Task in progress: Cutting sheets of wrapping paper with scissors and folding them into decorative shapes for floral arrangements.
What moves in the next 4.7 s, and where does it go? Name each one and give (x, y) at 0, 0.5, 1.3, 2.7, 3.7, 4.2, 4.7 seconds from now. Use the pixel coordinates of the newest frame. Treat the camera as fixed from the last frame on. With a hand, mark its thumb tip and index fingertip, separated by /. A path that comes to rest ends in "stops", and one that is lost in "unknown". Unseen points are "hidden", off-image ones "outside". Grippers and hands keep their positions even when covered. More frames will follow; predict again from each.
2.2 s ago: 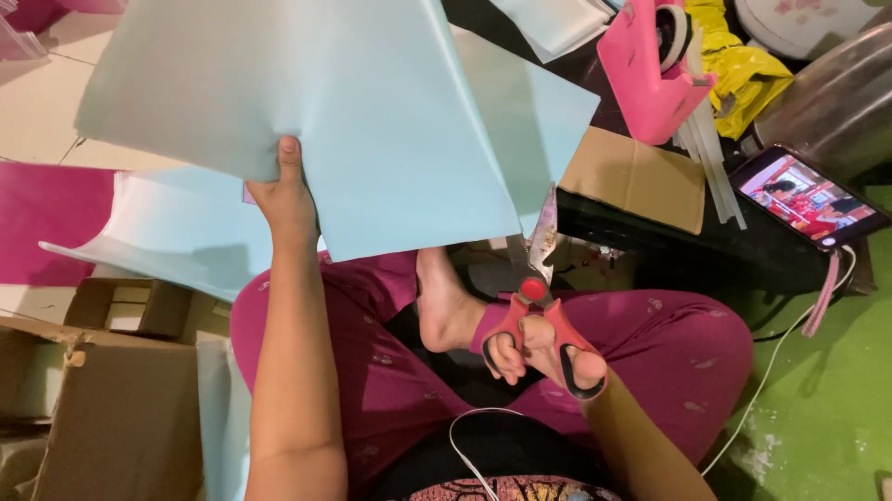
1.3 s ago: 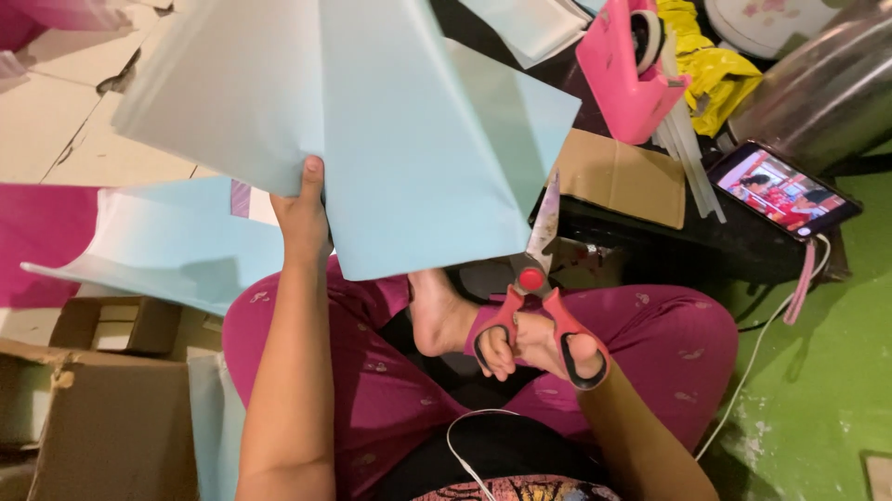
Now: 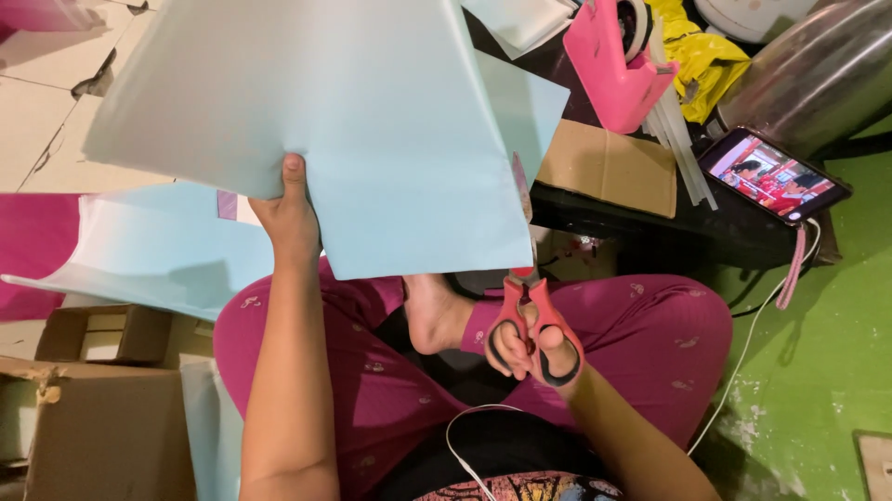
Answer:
red-handled scissors: (524, 267) (619, 280) hidden (673, 221) (617, 153) (570, 144) (619, 141)
folded blue-white wrapping paper sheets: (328, 118) (401, 131) (428, 151) (451, 177) (139, 103) (362, 101) (417, 149)
left hand: (287, 153)/(288, 146) (333, 162)/(331, 161) (355, 172)/(352, 170) (381, 182)/(378, 182) (147, 180)/(154, 175) (335, 152)/(324, 153) (366, 199)/(363, 202)
right hand: (574, 335)/(523, 358) (617, 297)/(507, 312) (619, 270)/(537, 198) (628, 207)/(577, 137) (645, 147)/(615, 166) (580, 194)/(612, 168) (583, 199)/(581, 203)

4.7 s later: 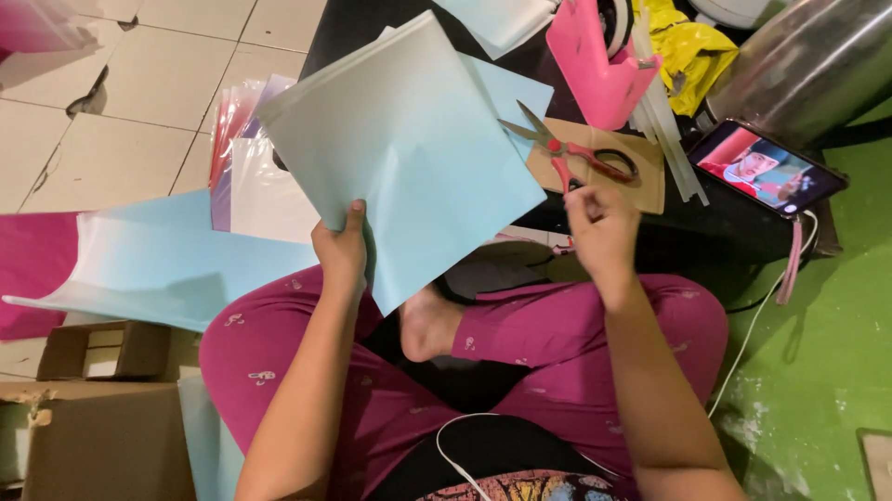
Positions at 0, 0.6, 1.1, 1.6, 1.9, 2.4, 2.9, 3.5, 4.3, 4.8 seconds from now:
folded blue-white wrapping paper sheets: (404, 153) (418, 170) (426, 164) (434, 168) (421, 174) (404, 170) (410, 173) stops
left hand: (355, 206)/(353, 208) (369, 203)/(349, 210) (344, 198)/(335, 207) (343, 193)/(336, 205) (340, 190)/(335, 204) (337, 194)/(336, 208) (326, 187)/(330, 193) (347, 197)/(331, 204) (317, 201)/(321, 201) (344, 200)/(315, 201)
right hand: (572, 198)/(570, 202) (547, 208)/(547, 210) (550, 205)/(550, 208) (565, 196)/(563, 194) (626, 177)/(636, 178) (448, 269)/(431, 266) (420, 283)/(420, 277) (502, 211)/(515, 194) (521, 201)/(540, 172) (517, 203)/(529, 186)

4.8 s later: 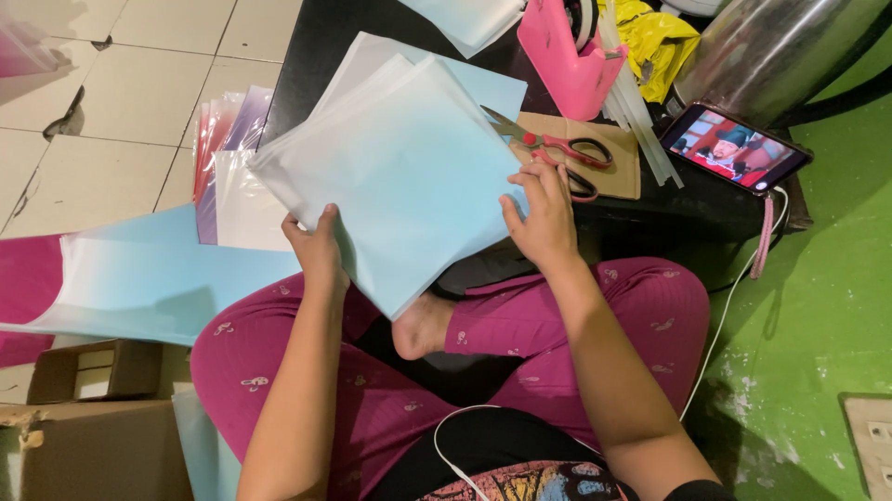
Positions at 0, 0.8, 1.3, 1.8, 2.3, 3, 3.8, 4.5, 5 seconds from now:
folded blue-white wrapping paper sheets: (393, 181) (419, 228) (419, 201) (413, 50) (320, 75) (111, 238) (122, 259) (296, 223) (261, 207)
left hand: (329, 206)/(301, 209) (351, 217)/(325, 210) (370, 218)/(334, 193) (356, 91)/(301, 67) (253, 110)/(242, 95) (142, 299)/(135, 302) (139, 292)/(114, 318) (285, 252)/(276, 258) (259, 216)/(251, 213)
right hand: (499, 197)/(509, 180) (520, 198)/(527, 196) (507, 206)/(509, 195) (498, 101)/(511, 77) (490, 146)/(505, 116) (494, 146)/(495, 129) (519, 158)/(514, 144) (503, 155)/(520, 145) (501, 166)/(505, 168)

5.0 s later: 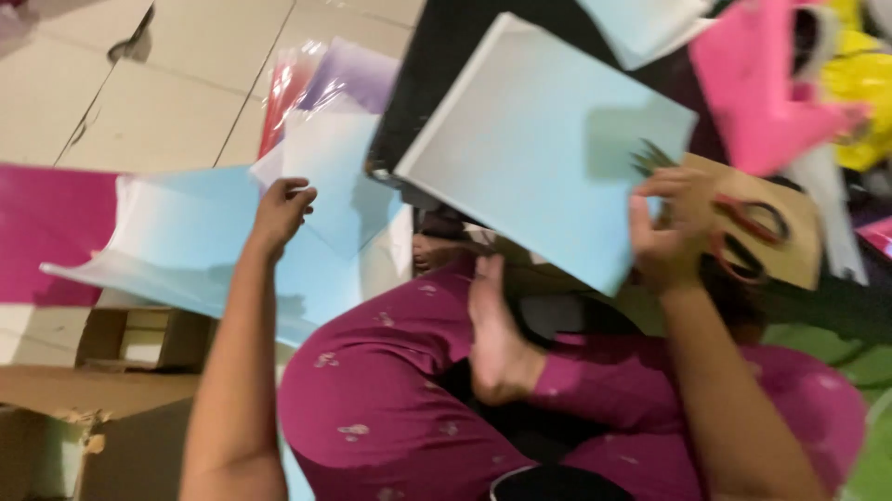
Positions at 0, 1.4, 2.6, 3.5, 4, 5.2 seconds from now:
stack of blue-white paper squares: (551, 146) (525, 168) (535, 168) (510, 201) (489, 274) hidden
thin bunch of blue-white paper squares: hidden hidden hidden (243, 237) hidden outside
left hand: (314, 189)/(304, 183) (396, 196)/(379, 182) (436, 207)/(405, 206) (149, 347)/(141, 330) (135, 438)/(91, 420) outside
right hand: (633, 190)/(639, 194) (617, 239)/(614, 233) (668, 207)/(652, 210) (596, 288)/(583, 230) (448, 352)/(413, 295) (463, 287)/(422, 265)

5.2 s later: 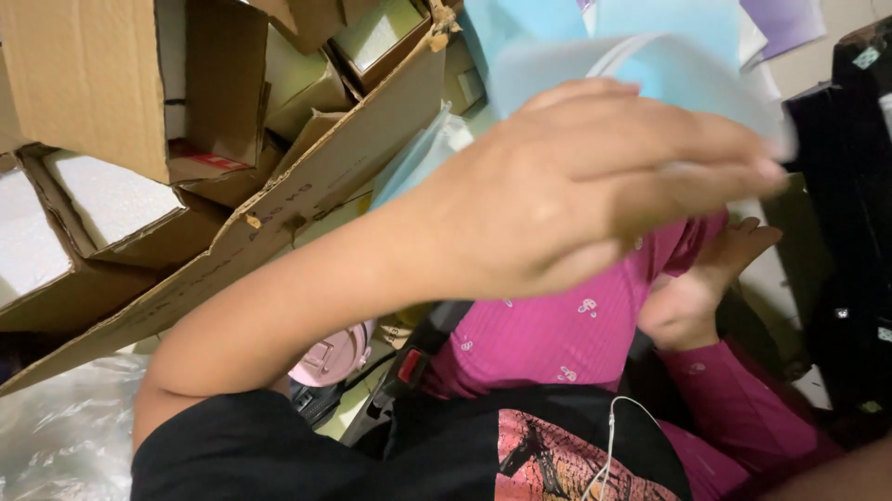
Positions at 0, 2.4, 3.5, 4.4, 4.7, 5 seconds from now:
thin bunch of blue-white paper squares: (648, 77) outside outside (820, 475) (792, 412) (835, 446)
loose pile of blue-white paper sheets: (425, 160) hidden (573, 90) outside outside outside
right hand: (758, 247)/(728, 197) outside outside outside outside outside

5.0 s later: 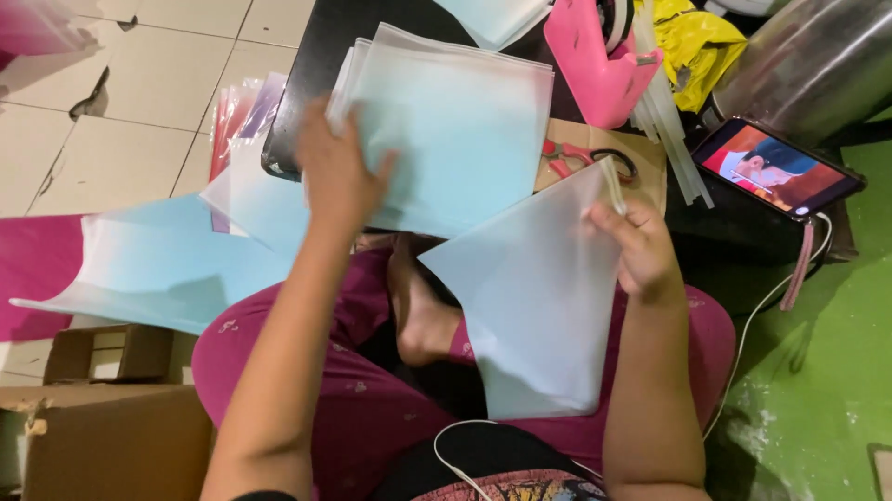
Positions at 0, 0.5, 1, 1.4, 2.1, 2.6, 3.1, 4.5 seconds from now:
thin bunch of blue-white paper squares: (537, 292) (510, 241) (482, 189) (610, 177) (642, 110) (511, 174) (520, 190) (481, 168)
left hand: (397, 162)/(362, 112) (444, 208)/(431, 201) (396, 142)/(395, 146) (449, 207)/(454, 180) (380, 113)/(396, 115) (318, 94)/(341, 93) (372, 130)/(370, 128) (418, 159)/(402, 137)
right hand: (598, 204)/(595, 221) (614, 296)/(571, 247) (607, 221)/(599, 193) (675, 189)/(672, 168) (743, 9)/(704, 12) (569, 183)/(580, 165) (542, 186)/(554, 170) (549, 192)/(551, 174)

